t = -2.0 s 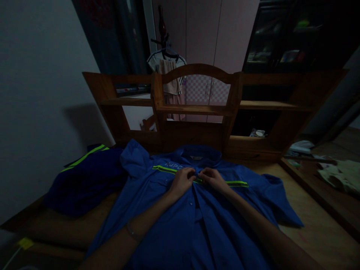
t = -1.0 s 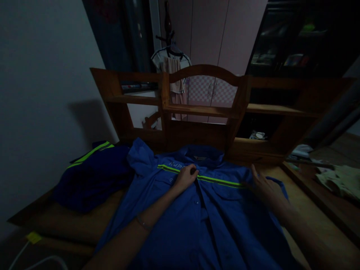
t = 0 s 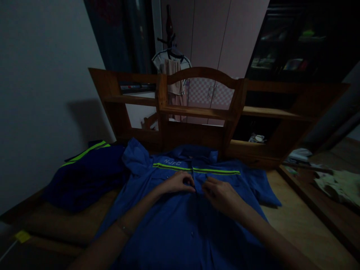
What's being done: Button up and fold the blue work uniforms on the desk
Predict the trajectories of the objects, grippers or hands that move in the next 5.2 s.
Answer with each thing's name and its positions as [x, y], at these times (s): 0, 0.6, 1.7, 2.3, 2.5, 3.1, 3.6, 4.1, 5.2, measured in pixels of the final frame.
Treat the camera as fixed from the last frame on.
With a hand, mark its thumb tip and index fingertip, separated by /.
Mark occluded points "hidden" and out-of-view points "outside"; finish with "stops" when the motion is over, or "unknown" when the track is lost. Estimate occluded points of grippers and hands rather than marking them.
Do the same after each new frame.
left hand: [196, 191]/[194, 187] [195, 186]/[193, 186] [201, 190]/[199, 186] [201, 185]/[196, 185] [199, 186]/[195, 186] [197, 189]/[195, 183] [199, 189]/[196, 182] [200, 193]/[198, 183] [199, 190]/[198, 187]
right hand: [208, 188]/[206, 191] [210, 196]/[205, 198] [205, 188]/[203, 187] [201, 190]/[201, 187] [201, 191]/[201, 188] [201, 191]/[201, 187] [203, 187]/[202, 187] stops

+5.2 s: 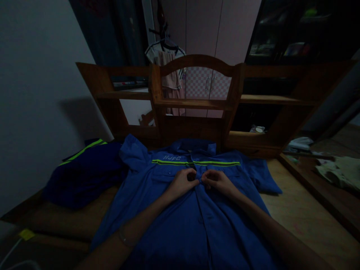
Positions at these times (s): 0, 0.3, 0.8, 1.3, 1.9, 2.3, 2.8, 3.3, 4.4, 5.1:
blue work shirt with reflective stripe: [198, 205] [198, 205] [198, 204] [196, 206] [206, 197] [206, 199] [208, 207] [207, 215] [200, 213] [200, 212]
left hand: [199, 181]/[198, 179] [198, 181]/[196, 179] [191, 174]/[188, 173] [157, 176]/[156, 171] [175, 151]/[177, 146] [205, 182]/[203, 183] [207, 208]/[210, 204] [205, 209]/[206, 206] [204, 207]/[202, 209] [204, 208]/[199, 205]
right hand: [203, 180]/[203, 180] [203, 181]/[203, 179] [215, 171]/[216, 156] [242, 182]/[242, 178] [242, 154]/[243, 150] [226, 209]/[219, 211] [222, 217]/[211, 208] [217, 213]/[210, 207] [211, 216]/[211, 211] [210, 216]/[211, 213]

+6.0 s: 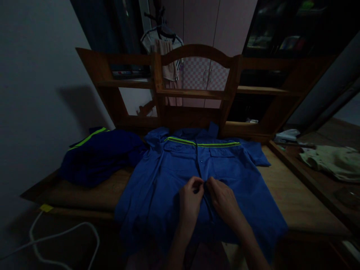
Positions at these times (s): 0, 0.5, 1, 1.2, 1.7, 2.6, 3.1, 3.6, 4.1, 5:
blue work shirt with reflective stripe: [201, 186] [201, 185] [201, 187] [201, 186] [201, 186] [202, 187] [208, 182] stops
left hand: [202, 185]/[204, 183] [206, 190]/[207, 182] [205, 190]/[208, 184] [205, 189]/[207, 184] [203, 187]/[207, 186] [155, 170]/[151, 172] [156, 142]/[155, 139] [208, 175]/[209, 170] [207, 172]/[205, 171] [205, 171]/[203, 170]
right hand: [210, 187]/[208, 189] [210, 184]/[210, 187] [211, 185]/[211, 189] [211, 185]/[211, 189] [211, 185]/[212, 190] [257, 181]/[256, 181] [254, 145]/[255, 144] [226, 177]/[218, 172] [217, 177]/[213, 176] [223, 174]/[219, 168]

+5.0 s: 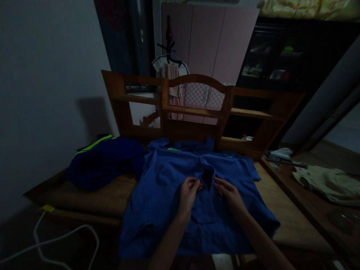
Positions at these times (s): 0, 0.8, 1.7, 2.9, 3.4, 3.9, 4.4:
left hand: [200, 181]/[198, 180] [201, 185]/[202, 183] [206, 187]/[205, 187] [203, 185]/[200, 182] [203, 186]/[201, 182] [206, 187]/[202, 182] [205, 191]/[204, 185]
right hand: [216, 185]/[213, 179] [211, 189]/[208, 182] [210, 190]/[210, 189] [209, 191]/[209, 185] [209, 192]/[208, 188] [211, 191]/[206, 186] [210, 191]/[208, 189]

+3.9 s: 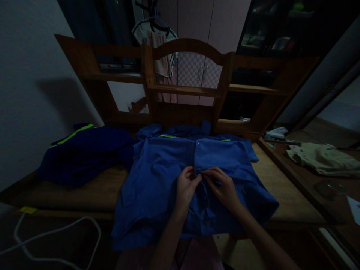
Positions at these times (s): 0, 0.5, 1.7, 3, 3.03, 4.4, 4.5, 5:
left hand: [202, 174]/[198, 169] [202, 178]/[201, 172] [203, 179]/[205, 178] [202, 178]/[201, 170] [202, 177]/[200, 169] [198, 205]/[204, 201] [202, 206]/[207, 200] [203, 206]/[207, 205]
right hand: [208, 178]/[202, 174] [207, 178]/[204, 176] [209, 177]/[209, 178] [206, 178]/[206, 178] [206, 178]/[206, 177] [234, 208]/[235, 206] [233, 212]/[233, 210] [216, 226]/[215, 212]

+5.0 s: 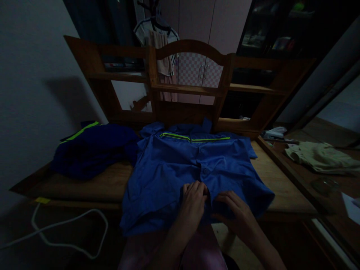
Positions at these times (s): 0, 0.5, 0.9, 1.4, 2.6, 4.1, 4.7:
left hand: [205, 196]/[208, 196] [207, 196]/[207, 196] [206, 197]/[205, 195] [202, 197]/[207, 196] [207, 192]/[205, 193] [202, 193]/[202, 188] [205, 194]/[204, 190]
right hand: [216, 213]/[216, 201] [219, 206]/[216, 204] [220, 198]/[222, 197] [215, 202]/[211, 199] [208, 197]/[210, 197] [209, 199]/[210, 196] [210, 194]/[212, 200]

